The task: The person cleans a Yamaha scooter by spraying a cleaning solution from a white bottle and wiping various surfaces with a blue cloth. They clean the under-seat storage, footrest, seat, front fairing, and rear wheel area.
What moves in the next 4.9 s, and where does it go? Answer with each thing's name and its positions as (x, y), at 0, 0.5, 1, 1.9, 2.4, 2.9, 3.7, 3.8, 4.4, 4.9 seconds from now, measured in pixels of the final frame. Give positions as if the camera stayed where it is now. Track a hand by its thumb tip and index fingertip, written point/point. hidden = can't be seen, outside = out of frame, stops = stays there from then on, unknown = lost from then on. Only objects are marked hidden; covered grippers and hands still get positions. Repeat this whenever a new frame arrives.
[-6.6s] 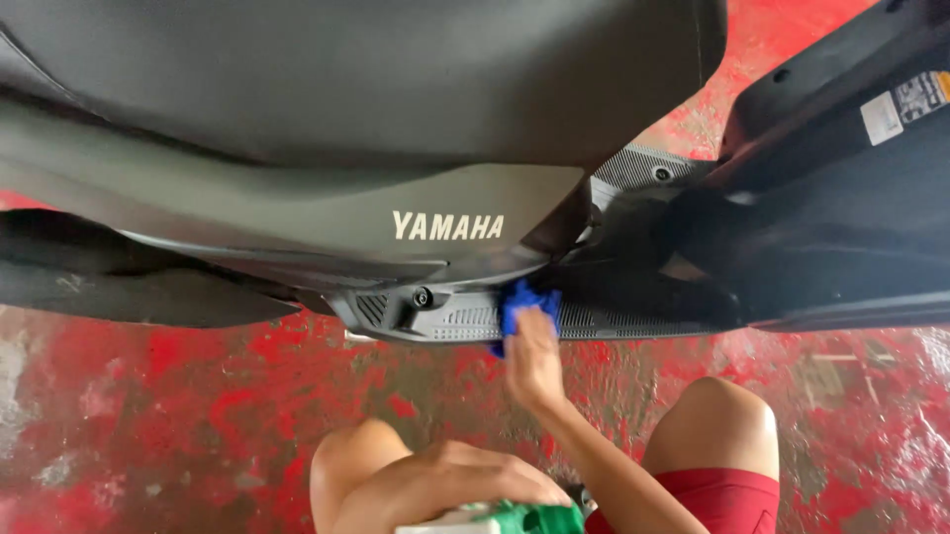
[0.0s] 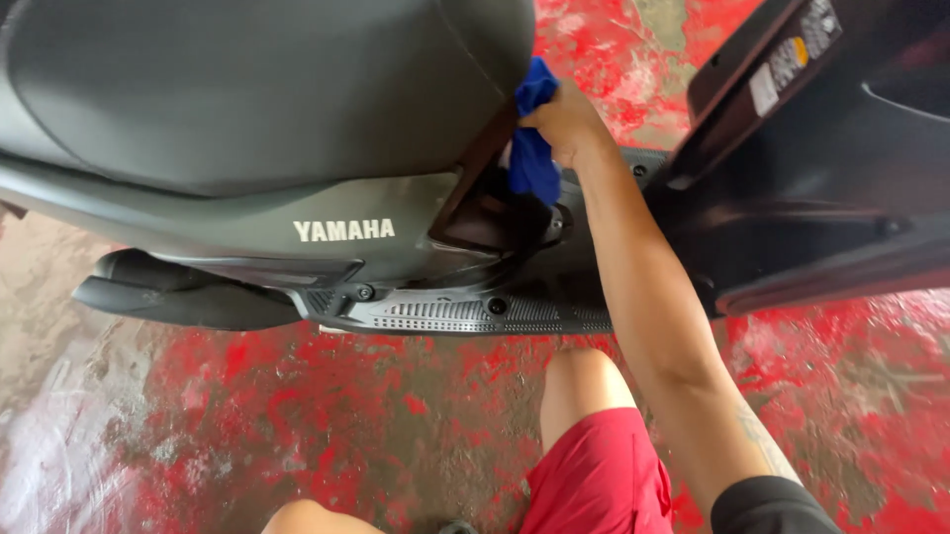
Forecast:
blue cloth: (533, 133) (525, 107) (414, 181) (582, 201) (625, 135) (583, 318) (259, 241) (361, 230) (126, 253) (275, 324)
white spray bottle with green nozzle: hidden hidden outside (247, 527) (163, 445) (248, 464) (318, 413) (320, 415) (287, 409) (278, 434)
right hand: (517, 124)/(516, 104) (513, 141)/(524, 137) (370, 229)/(316, 216) (605, 229)/(633, 232) (642, 143)/(638, 133) (578, 315)/(585, 302) (263, 263)/(246, 219) (355, 235)/(351, 195) (168, 285)/(172, 282) (275, 348)/(266, 343)

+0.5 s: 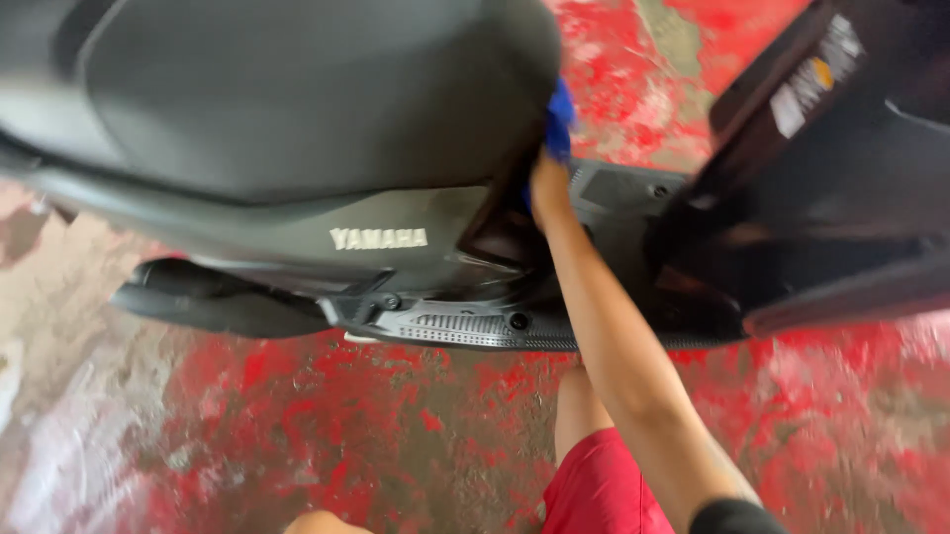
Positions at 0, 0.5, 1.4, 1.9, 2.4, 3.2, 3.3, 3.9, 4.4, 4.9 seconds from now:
blue cloth: (557, 126) (456, 190) (612, 217) (657, 153) (614, 331) (302, 244) (399, 236) (172, 254) (311, 325) (158, 295)
white spray bottle with green nozzle: hidden outside (270, 530) (198, 440) (274, 466) (339, 421) (340, 423) (309, 414) (300, 439) (294, 445)
right hand: (545, 157)/(554, 154) (409, 236)/(358, 222) (636, 244)/(664, 248) (675, 161)/(670, 151) (609, 327)/(616, 315) (305, 265)/(292, 223) (394, 241)/(391, 203) (208, 286)/(211, 283) (309, 350)/(299, 345) (166, 344)/(154, 344)

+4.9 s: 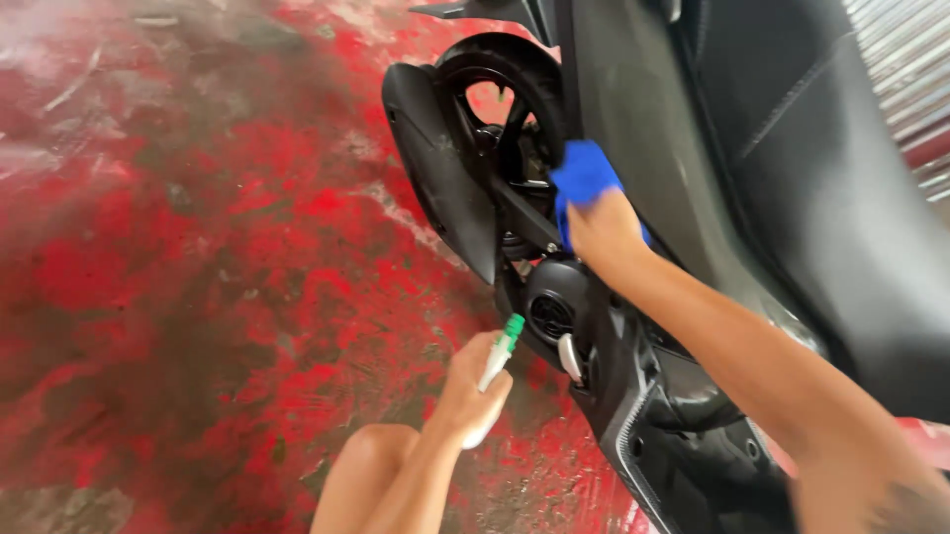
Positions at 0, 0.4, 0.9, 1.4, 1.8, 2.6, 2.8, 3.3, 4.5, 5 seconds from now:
blue cloth: (588, 185) (610, 244) (605, 233) (707, 356) (677, 329) (673, 164) (676, 198) (632, 85) (625, 151) (528, 100)
white spray bottle with green nozzle: (490, 386) (486, 360) (497, 348) (483, 372) (498, 366) (498, 349) (499, 358) (515, 359) (474, 341) (463, 332)
left hand: (495, 373)/(506, 340) (494, 359)/(506, 330) (502, 357)/(513, 327) (492, 363)/(505, 333) (506, 360)/(520, 333) (500, 356)/(513, 326) (506, 355)/(516, 327) (518, 354)/(535, 336) (489, 339)/(501, 312) (472, 337)/(486, 309)
right hand: (525, 212)/(505, 194) (606, 266)/(585, 246) (602, 248)/(585, 230) (709, 363)/(681, 326) (695, 340)/(696, 309) (641, 193)/(693, 127) (643, 205)/(686, 159) (617, 109)/(647, 41) (600, 167)/(619, 108) (510, 106)/(537, 84)

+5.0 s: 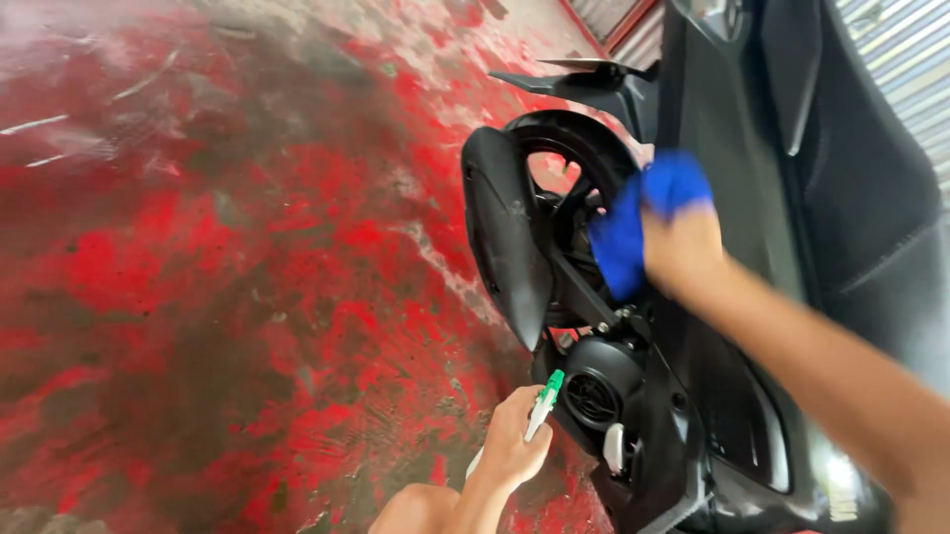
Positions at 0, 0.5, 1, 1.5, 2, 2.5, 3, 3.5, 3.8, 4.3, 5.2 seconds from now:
blue cloth: (647, 215) (670, 225) (675, 317) (688, 460) (654, 503) (655, 500) (655, 482) outside (593, 504) (586, 491) (610, 526)
white spray bottle with green nozzle: (527, 423) (533, 423) (540, 452) (542, 455) (509, 449) (523, 435) (532, 440) (523, 423) (535, 439) (529, 441) (514, 430)
left hand: (537, 431)/(552, 402) (537, 423)/(554, 397) (553, 439)/(563, 408) (543, 462)/(559, 428) (514, 451)/(530, 418) (527, 440)/(541, 411) (536, 450)/(549, 416) (519, 439)/(534, 406) (535, 449)/(550, 419) (529, 454)/(543, 421) (514, 442)/(528, 416)
right hand: (627, 216)/(660, 203) (635, 243)/(673, 228) (669, 348)/(662, 339) (653, 485)/(659, 433) (673, 521)/(668, 525) (652, 525)/(638, 494) (671, 511)/(652, 473) outside outside/(610, 533) (595, 513)/(596, 513) outside

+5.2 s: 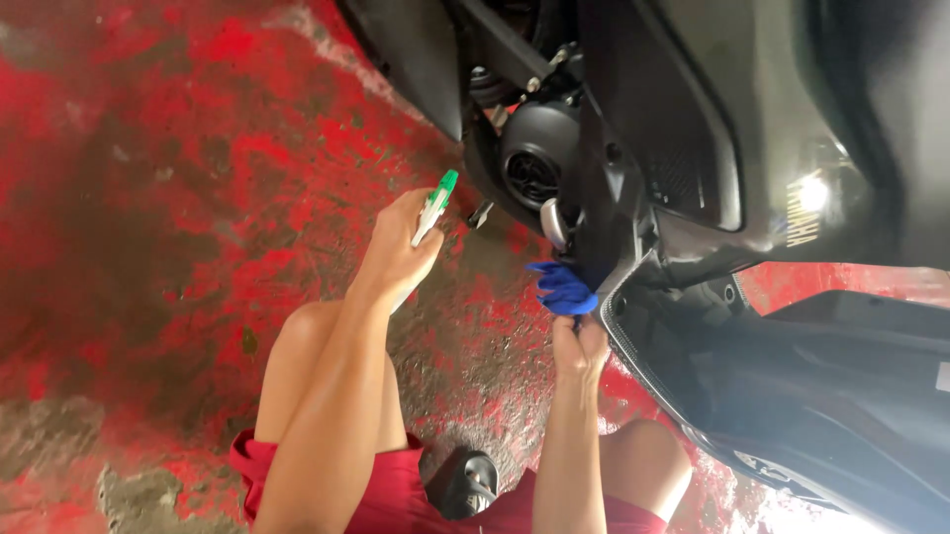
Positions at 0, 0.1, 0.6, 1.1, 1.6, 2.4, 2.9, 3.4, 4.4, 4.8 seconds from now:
blue cloth: (566, 289) (567, 274) (572, 294) (565, 314) (639, 185) (576, 183) (588, 374) (664, 258) (691, 397) (669, 362)
white spray bottle with green nozzle: (426, 223) (425, 220) (447, 221) (434, 234) (447, 212) (437, 216) (432, 222) (455, 243) (455, 252) (471, 254)
left hand: (427, 236)/(440, 203) (429, 237)/(441, 204) (448, 235)/(461, 202) (435, 239)/(448, 204) (447, 230)/(455, 189) (435, 230)/(445, 191) (443, 223)/(454, 190) (471, 226)/(479, 192) (476, 239)/(479, 214) (484, 239)/(488, 215)
right hand: (577, 313)/(579, 310) (584, 311)/(585, 308) (574, 317)/(569, 313) (557, 291)/(552, 295) (607, 220)/(603, 206) (575, 229)/(576, 212) (610, 347)/(603, 334) (625, 277)/(637, 267) (716, 386)/(694, 369) (680, 359)/(666, 362)

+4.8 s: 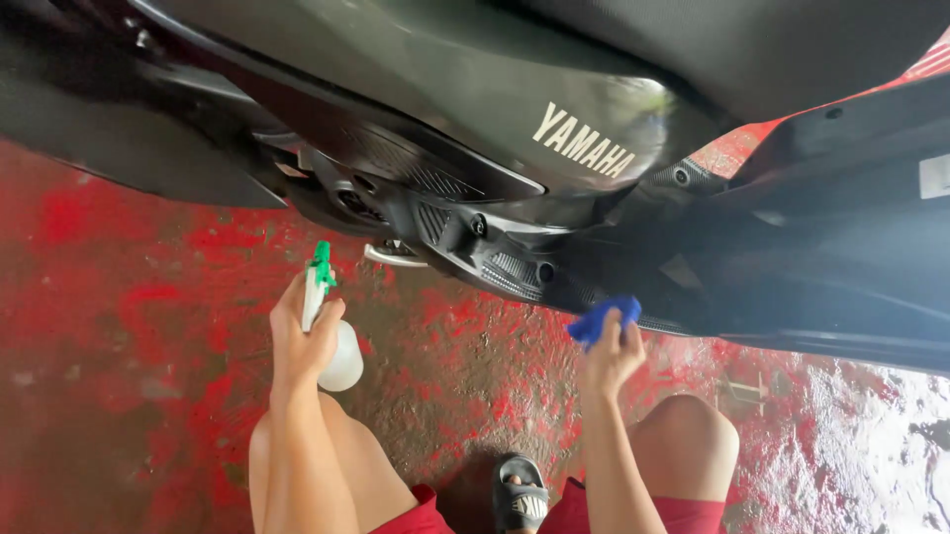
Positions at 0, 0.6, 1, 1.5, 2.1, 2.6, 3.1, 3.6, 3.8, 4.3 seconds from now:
blue cloth: (604, 319) (575, 238) (510, 185) (233, 113) outside outside outside outside outside outside
white spray bottle with green nozzle: (328, 329) (276, 352) (254, 353) (170, 398) (34, 402) outside outside outside outside outside
left hand: (333, 307)/(328, 278) (284, 330)/(276, 297) (255, 342)/(244, 300) (169, 393)/(176, 364) (54, 402)/outside outside outside outside outside outside
right hand: (614, 311)/(602, 320) (601, 223)/(587, 200) (479, 223)/(449, 204) (270, 173)/(265, 141) (53, 53)/outside outside unknown

